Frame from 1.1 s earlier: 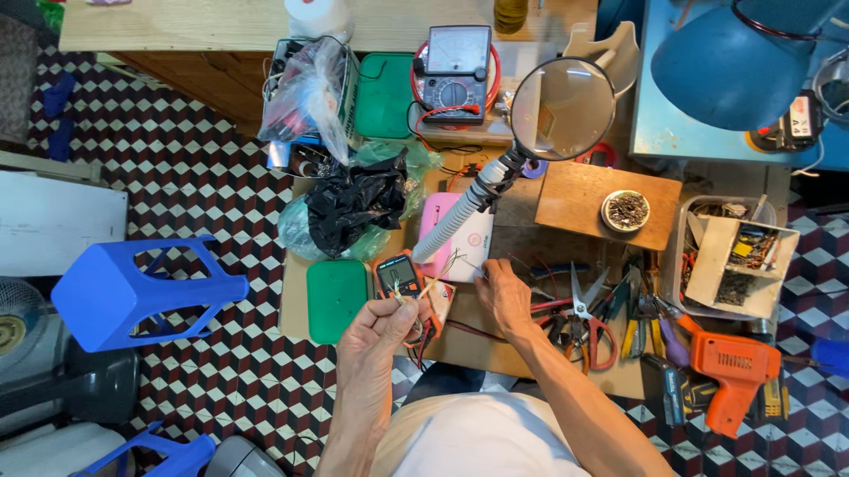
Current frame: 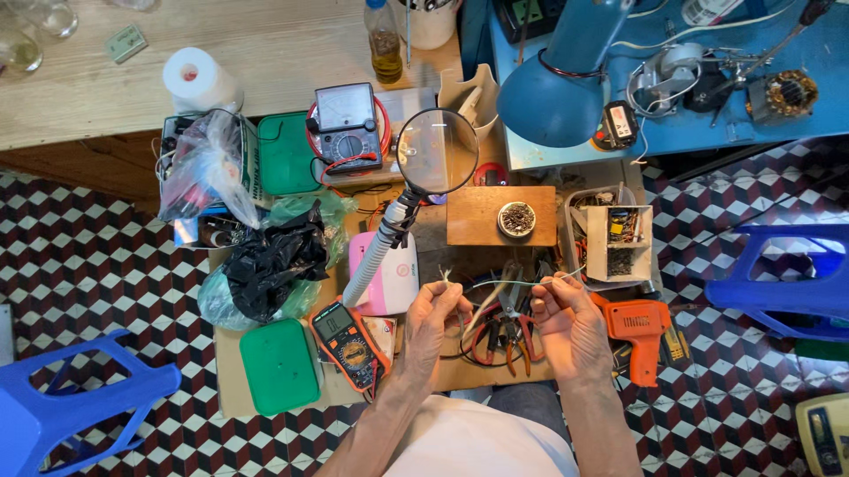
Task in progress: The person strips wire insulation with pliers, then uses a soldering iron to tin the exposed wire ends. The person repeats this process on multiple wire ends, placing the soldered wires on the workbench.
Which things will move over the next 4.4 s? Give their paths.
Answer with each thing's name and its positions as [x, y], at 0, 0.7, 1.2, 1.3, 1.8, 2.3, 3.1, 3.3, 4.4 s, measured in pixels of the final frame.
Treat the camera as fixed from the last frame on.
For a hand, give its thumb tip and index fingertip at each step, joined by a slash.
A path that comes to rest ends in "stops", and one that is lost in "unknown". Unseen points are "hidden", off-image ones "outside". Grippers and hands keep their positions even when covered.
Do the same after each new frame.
bundle of white and green wires: [488, 289] [472, 280] [459, 320] [453, 323] [419, 336] [430, 326] [470, 305] [496, 289] [486, 246]
yellow-handled pliers: [560, 300] [560, 300] [560, 300] [560, 300] [557, 296] [559, 294] [591, 307] [609, 325] [521, 272]
left hand: [456, 289]/[457, 290] [481, 277]/[480, 274] [458, 304]/[459, 298] [454, 307]/[453, 302] [421, 319]/[422, 318] [437, 317]/[439, 317] [477, 291]/[479, 294] [502, 274]/[502, 276] [503, 239]/[503, 240]
right hand: [561, 283]/[562, 278] [543, 323]/[534, 329] [567, 316]/[586, 303] [563, 313]/[583, 299] [555, 311]/[583, 290] [554, 307]/[575, 288] [626, 313]/[613, 297] [605, 314]/[577, 300] [522, 271]/[537, 247]

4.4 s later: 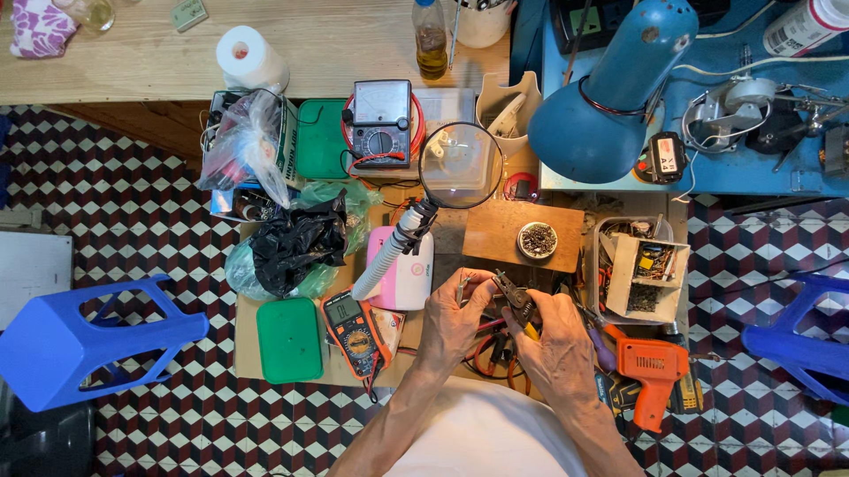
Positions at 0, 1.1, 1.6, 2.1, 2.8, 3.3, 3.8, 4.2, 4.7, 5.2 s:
bundle of white and green wires: [475, 286] [483, 299] [487, 305] [481, 310] [499, 331] [504, 376] [562, 427] [542, 375] [558, 364] [563, 366]
yellow-handled pliers: [520, 306] [528, 321] [530, 335] [523, 342] [542, 371] [574, 454] outside [642, 424] outside outside
left hand: [492, 283]/[494, 282] [500, 295]/[500, 292] [503, 303]/[503, 301] [498, 307]/[499, 307] [511, 328]/[511, 330] [508, 356]/[512, 360] [571, 392]/[565, 403] [552, 374]/[550, 382] [579, 375]/[576, 373] [578, 361]/[578, 323]
right hand: [507, 317]/[528, 295] [512, 328]/[532, 312] [514, 336]/[536, 320] [513, 341]/[533, 327] [530, 363]/[545, 352] [539, 410]/[551, 402] [597, 419]/[588, 423] [601, 381]/[619, 373] [600, 370]/[588, 362] [633, 388]/[625, 379]

